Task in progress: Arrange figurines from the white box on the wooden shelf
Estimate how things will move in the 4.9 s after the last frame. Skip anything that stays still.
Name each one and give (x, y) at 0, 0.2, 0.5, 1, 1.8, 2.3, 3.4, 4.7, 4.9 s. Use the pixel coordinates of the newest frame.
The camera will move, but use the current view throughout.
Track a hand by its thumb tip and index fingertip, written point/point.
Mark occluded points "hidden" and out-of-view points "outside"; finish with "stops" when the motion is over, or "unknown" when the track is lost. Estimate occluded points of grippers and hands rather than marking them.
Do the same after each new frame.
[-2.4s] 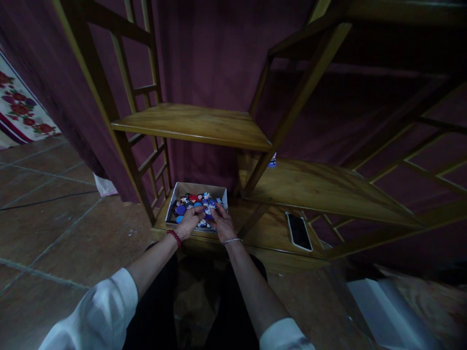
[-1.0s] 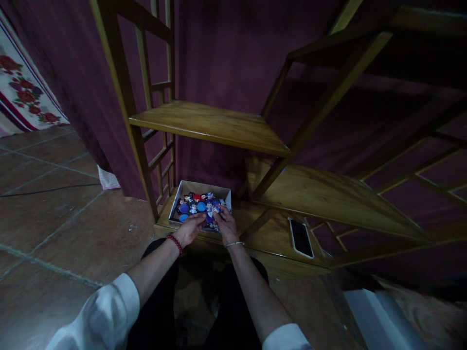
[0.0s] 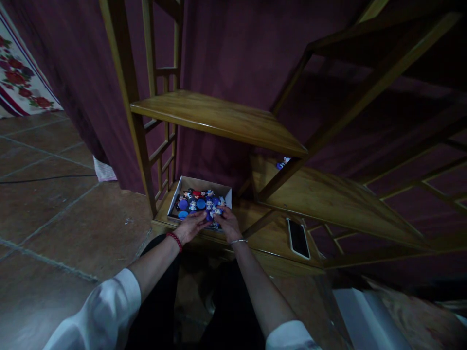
right hand: (214, 214)/(216, 208) (214, 216)/(216, 209) (214, 217)/(215, 209) (213, 216)/(215, 210) (213, 215)/(213, 209) (213, 218)/(211, 211) (209, 217)/(205, 209) stops

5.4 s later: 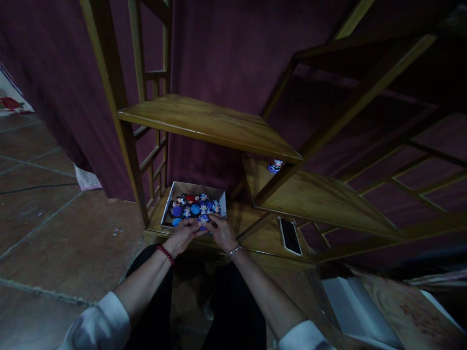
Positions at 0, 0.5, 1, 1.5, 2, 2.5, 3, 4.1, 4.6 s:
white-haired figurine with purple base: (204, 221) (212, 226) (238, 233) (272, 237) (312, 224) (315, 200) (300, 188) (286, 174) (286, 174)
left hand: (202, 224)/(202, 224) (212, 232)/(211, 231) (243, 247)/(241, 233) (284, 254)/(277, 236) (322, 244)/(309, 224) (323, 214)/(316, 201) (297, 197)/(297, 191) (288, 194)/(289, 184) (290, 195)/(290, 184)
right hand: (205, 223)/(203, 222) (213, 231)/(212, 231) (239, 236)/(238, 238) (274, 244)/(267, 234) (312, 243)/(303, 221) (314, 216)/(309, 199) (299, 200)/(298, 190) (280, 185)/(279, 175) (282, 186)/(278, 175)

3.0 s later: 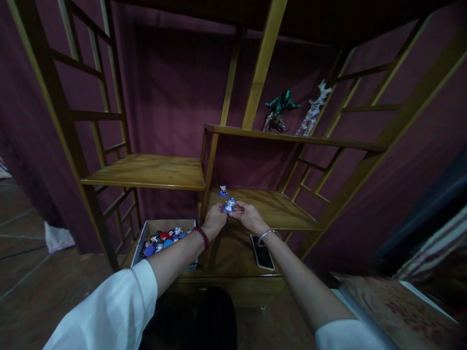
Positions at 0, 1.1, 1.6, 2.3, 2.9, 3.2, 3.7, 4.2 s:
white-haired figurine with purple base: (229, 205) (223, 197) stops
right hand: (229, 215)/(228, 207) (223, 206)/(222, 197) (224, 206)/(221, 198) (227, 195)/(226, 190) (224, 194)/(221, 191) (225, 193)/(221, 191) (229, 198)/(225, 194) (222, 198)/(220, 193)

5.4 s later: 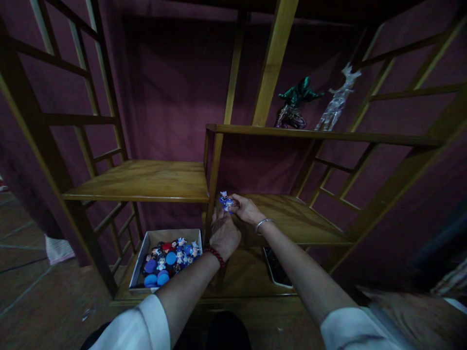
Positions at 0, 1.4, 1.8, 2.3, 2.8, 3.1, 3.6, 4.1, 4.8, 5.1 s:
left hand: (231, 227)/(230, 213) (232, 228)/(229, 214) (234, 230)/(233, 214) (234, 243)/(240, 229) (227, 265)/(236, 245) (217, 286)/(227, 267) (186, 306)/(197, 298) (157, 291)/(165, 282) (162, 285)/(172, 279) (162, 282)/(171, 276)
right hand: (229, 210)/(226, 204) (230, 211)/(229, 204) (238, 211)/(237, 206) (241, 220)/(238, 215) (233, 238)/(230, 231) (222, 264)/(216, 255) (198, 283)/(191, 277) (190, 278)/(184, 274) (187, 279)/(184, 275) (189, 275)/(186, 271)

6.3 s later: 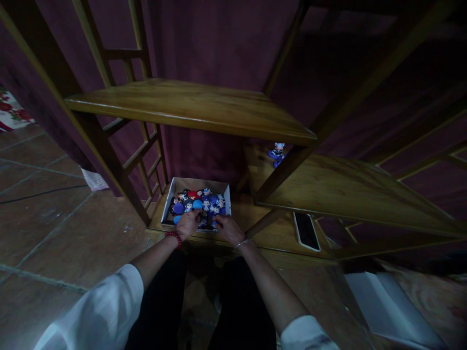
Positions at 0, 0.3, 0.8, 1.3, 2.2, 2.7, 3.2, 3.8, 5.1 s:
right hand: (217, 224)/(212, 221) (218, 225)/(211, 221) (218, 224)/(212, 221) (217, 223)/(212, 220) (216, 222)/(207, 214) (216, 221)/(207, 212) (215, 219)/(207, 212) (215, 219)/(206, 211) (209, 210)/(207, 207)

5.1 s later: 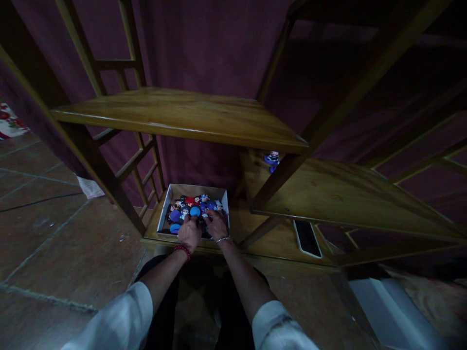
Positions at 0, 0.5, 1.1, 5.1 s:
left hand: (199, 224)/(197, 220) (198, 224)/(197, 220) (197, 214)/(202, 210) unknown
right hand: (206, 218)/(205, 214) (207, 218)/(205, 216) (209, 218)/(206, 215) (217, 212)/(216, 206)

